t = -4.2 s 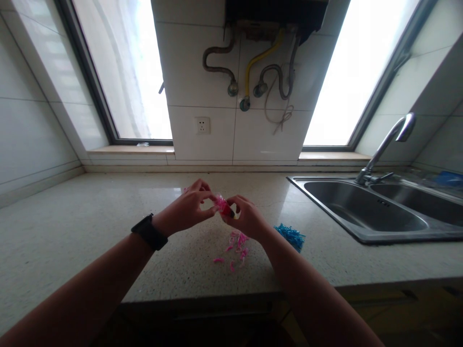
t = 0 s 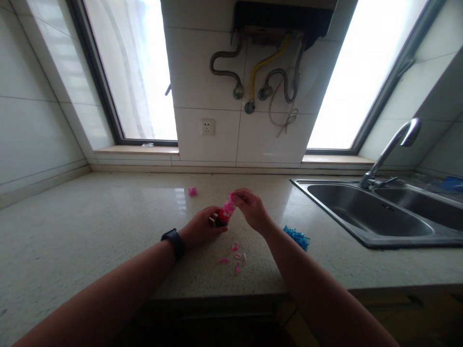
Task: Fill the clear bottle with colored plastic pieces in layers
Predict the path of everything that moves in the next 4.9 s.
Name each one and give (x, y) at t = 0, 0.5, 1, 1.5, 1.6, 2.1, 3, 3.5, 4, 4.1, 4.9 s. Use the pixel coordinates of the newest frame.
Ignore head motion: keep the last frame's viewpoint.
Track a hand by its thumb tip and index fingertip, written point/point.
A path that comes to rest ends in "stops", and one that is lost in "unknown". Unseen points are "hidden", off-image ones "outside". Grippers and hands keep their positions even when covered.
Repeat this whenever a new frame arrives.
small clear bottle: (225, 213) (225, 213) (225, 213) (226, 213) (225, 214) (225, 217) (235, 211) (247, 207) stops
pink plastic pieces: (231, 203) (230, 206) (229, 205) (230, 206) (229, 206) (227, 210) (238, 205) (252, 201) (250, 203) stops
left hand: (227, 230)/(226, 215) (227, 229)/(226, 215) (227, 229)/(226, 216) (227, 229)/(226, 215) (227, 229)/(226, 215) (227, 230)/(226, 218) (235, 229)/(231, 207) (229, 270)/(233, 247) (236, 249)/(231, 249) (236, 244)/(235, 242) (244, 264)/(239, 258)
right hand: (233, 198)/(231, 198) (234, 201)/(229, 207) (236, 202)/(230, 201) (233, 202)/(229, 206) (236, 199)/(231, 203) (224, 206)/(228, 214) (231, 223)/(230, 210) (243, 210)/(243, 206) (242, 214)/(244, 209) stops

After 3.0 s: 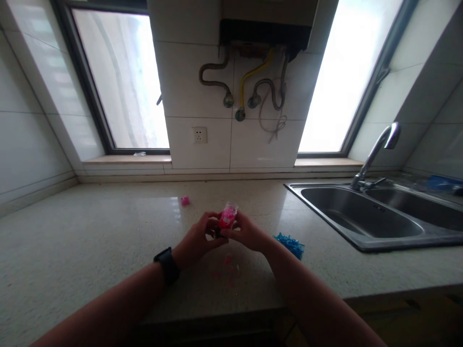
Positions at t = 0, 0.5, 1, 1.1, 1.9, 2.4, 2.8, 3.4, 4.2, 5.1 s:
small clear bottle: (226, 220) (240, 214) (239, 216) (240, 216) (239, 218) (237, 220) (227, 227) stops
pink plastic pieces: (229, 214) (243, 209) (241, 211) (242, 211) (240, 213) (238, 216) (227, 224) (225, 223) stops
left hand: (227, 240)/(223, 217) (220, 285)/(225, 259) (228, 261)/(224, 261) (228, 255)/(228, 253) (236, 277)/(232, 271) (230, 260)/(227, 261) (224, 216)/(222, 217) (219, 217)/(225, 214) (224, 226)/(222, 217) (227, 236)/(226, 227)
right hand: (222, 233)/(222, 219) (235, 219)/(236, 214) (234, 223)/(236, 217) (235, 223)/(237, 217) (234, 225)/(237, 219) (233, 230)/(236, 222) (225, 240)/(228, 229) (222, 240)/(226, 228) (226, 235)/(231, 224) (237, 209)/(238, 209)

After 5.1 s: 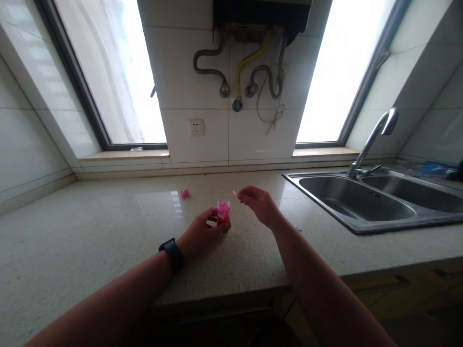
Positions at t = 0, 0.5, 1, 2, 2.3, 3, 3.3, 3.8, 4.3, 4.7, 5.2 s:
small clear bottle: (224, 216) (224, 217) (224, 219) (229, 223) (249, 236) (295, 173) (293, 180) (284, 184) (282, 187) (275, 194) (272, 197)
pink plastic pieces: (224, 210) (224, 213) (224, 217) (229, 222) (249, 236) (295, 174) (294, 180) (285, 184) (282, 187) (275, 194) (271, 196)
blue plastic pieces: (294, 228) (294, 228) (294, 228) (294, 228) (294, 228) (294, 228) (321, 236) (312, 231) (290, 212) (278, 193) (274, 182)
left hand: (227, 225)/(226, 217) (226, 227)/(227, 217) (226, 227)/(227, 219) (231, 232)/(231, 223) (251, 249)/(251, 235) (295, 241)/(295, 218) (294, 239)/(293, 227) (289, 229)/(290, 225) (280, 212)/(278, 211) (271, 193)/(267, 195) (267, 180)/(266, 182)
right hand: (236, 198)/(237, 199) (229, 207)/(223, 206) unknown

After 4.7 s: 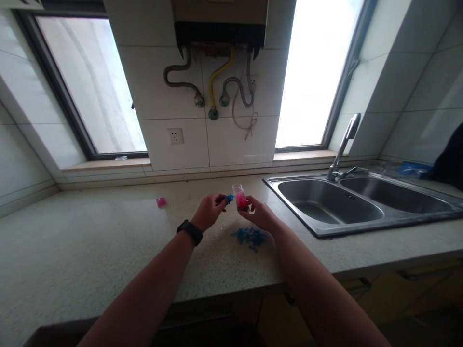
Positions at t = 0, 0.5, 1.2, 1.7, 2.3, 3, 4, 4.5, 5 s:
small clear bottle: (241, 200) (238, 202) (239, 203) (239, 202) (240, 201) (239, 200) (222, 209) (224, 212) (226, 214)
pink plastic pieces: (241, 200) (237, 201) (239, 203) (239, 203) (240, 201) (239, 201) (222, 209) (224, 212) (225, 215)
blue plastic pieces: (230, 199) (231, 188) (234, 194) (250, 237) (250, 237) (250, 237) (250, 236) (244, 236) (243, 197)
left hand: (230, 199)/(230, 200) (228, 186)/(229, 188) (231, 191)/(237, 194) (233, 190)/(240, 184) (233, 193)/(240, 182) (231, 189)/(236, 172) (222, 212)/(221, 206) (225, 216)/(224, 208) (228, 221)/(227, 210)
right hand: (241, 213)/(242, 203) (241, 216)/(240, 205) (241, 217)/(239, 206) (241, 216)/(239, 206) (241, 213)/(239, 202) (240, 212)/(239, 202) (254, 250)/(254, 231) (256, 241)/(254, 242) (242, 201)/(242, 199)

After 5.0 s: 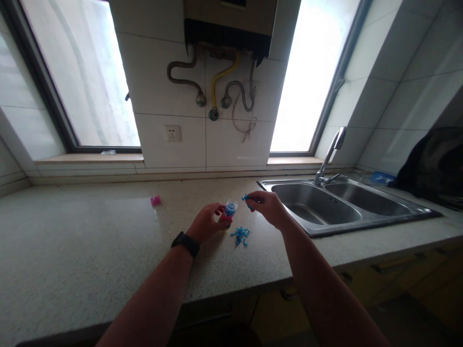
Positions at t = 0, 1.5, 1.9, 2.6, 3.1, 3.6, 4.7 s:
small clear bottle: (228, 214) (225, 214) (225, 214) (225, 214) (221, 208) (225, 208) (255, 205)
pink plastic pieces: (227, 216) (224, 215) (224, 215) (224, 215) (221, 209) hidden (254, 204)
blue plastic pieces: (246, 199) (229, 205) (229, 204) (228, 207) (239, 234) stops
left hand: (231, 222)/(229, 211) (229, 219)/(226, 212) (229, 219)/(226, 210) (228, 219)/(225, 209) (224, 213)/(222, 204) (225, 212)/(223, 199) (233, 229)/(235, 229)
right hand: (246, 202)/(245, 200) (233, 197)/(231, 201) (231, 198)/(232, 196) (228, 197)/(226, 207) (241, 184)/(234, 191) (224, 210)/(223, 202) (254, 202)/(253, 200)

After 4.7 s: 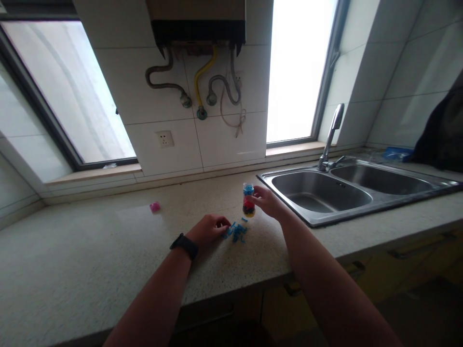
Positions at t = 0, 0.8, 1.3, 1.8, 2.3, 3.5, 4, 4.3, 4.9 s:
small clear bottle: (249, 200) (250, 200) (250, 199) (250, 200) (248, 203) (244, 208) stops
blue plastic pieces: (237, 231) (237, 231) (237, 231) (236, 231) (240, 229) (241, 196) stops
left hand: (227, 227)/(231, 227) (218, 232)/(218, 232) (228, 238)/(226, 239) (237, 243)/(236, 223) (239, 232)/(237, 230) (238, 190)/(240, 192) (239, 191)/(243, 191) (239, 188)/(244, 185) (238, 194)/(242, 195)
right hand: (247, 197)/(247, 195) (248, 196)/(248, 194) (247, 197)/(248, 195) (247, 197)/(248, 195) (245, 199)/(246, 196) (240, 206)/(241, 203) stops

